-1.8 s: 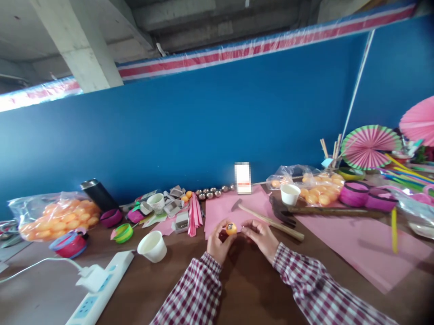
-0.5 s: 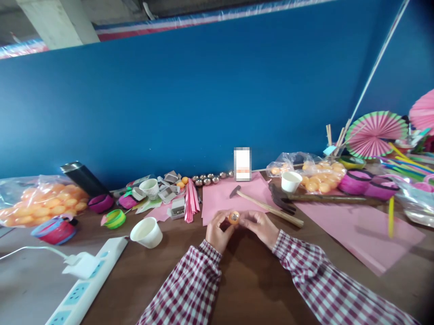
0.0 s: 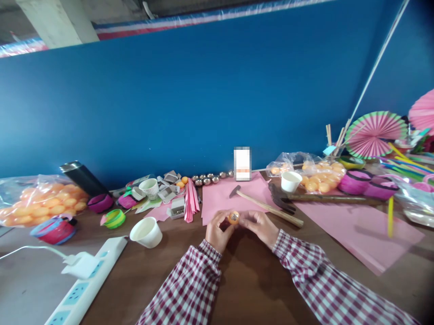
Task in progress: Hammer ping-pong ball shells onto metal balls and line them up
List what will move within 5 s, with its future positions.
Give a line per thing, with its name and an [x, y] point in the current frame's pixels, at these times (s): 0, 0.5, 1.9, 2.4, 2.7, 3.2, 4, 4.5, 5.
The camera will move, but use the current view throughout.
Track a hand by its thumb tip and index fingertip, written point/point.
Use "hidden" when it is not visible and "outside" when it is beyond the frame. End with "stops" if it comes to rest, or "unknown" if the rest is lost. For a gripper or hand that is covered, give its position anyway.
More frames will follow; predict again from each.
right hand: [240, 220]/[240, 224] [240, 221]/[240, 225] [240, 220]/[240, 220] [240, 219]/[239, 223] [240, 219]/[239, 223] [239, 221]/[238, 224] [241, 221]/[241, 223] [241, 217]/[240, 214] [238, 222]/[234, 213]

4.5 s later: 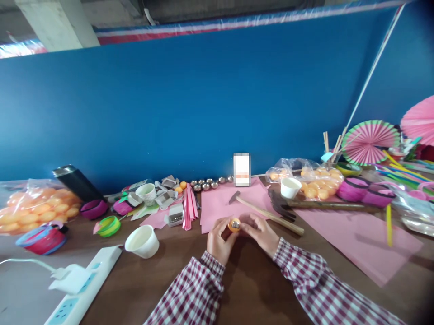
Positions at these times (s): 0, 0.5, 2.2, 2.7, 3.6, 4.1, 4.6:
small open box of thumbtacks: [175, 217] [175, 217] [171, 218] [167, 221] [236, 210] stops
right hand: [242, 225]/[241, 221] [239, 230]/[235, 220] [173, 222]/[174, 226] [171, 220]/[172, 224] [241, 216]/[239, 219] [225, 232]/[223, 215] [223, 237]/[222, 215]

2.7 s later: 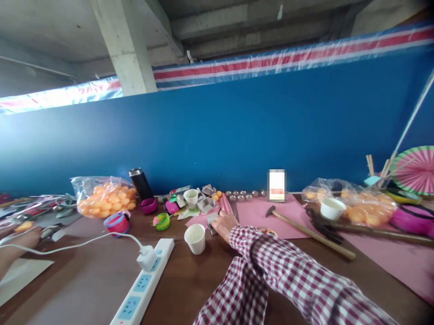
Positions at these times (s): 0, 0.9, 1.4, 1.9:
small open box of thumbtacks: [213, 223] [277, 222] stops
right hand: [217, 223]/[216, 227] [283, 229]/[280, 231] [273, 240]/[268, 224] [273, 243]/[269, 224]

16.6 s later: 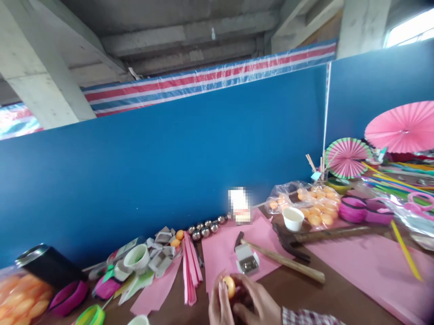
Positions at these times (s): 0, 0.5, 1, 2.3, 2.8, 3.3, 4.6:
right hand: [236, 311]/[229, 281] [256, 270]/[252, 267] [252, 263]/[252, 266] [252, 271]/[252, 274] [250, 275]/[250, 273] [253, 276]/[253, 274] [254, 279]/[254, 273]

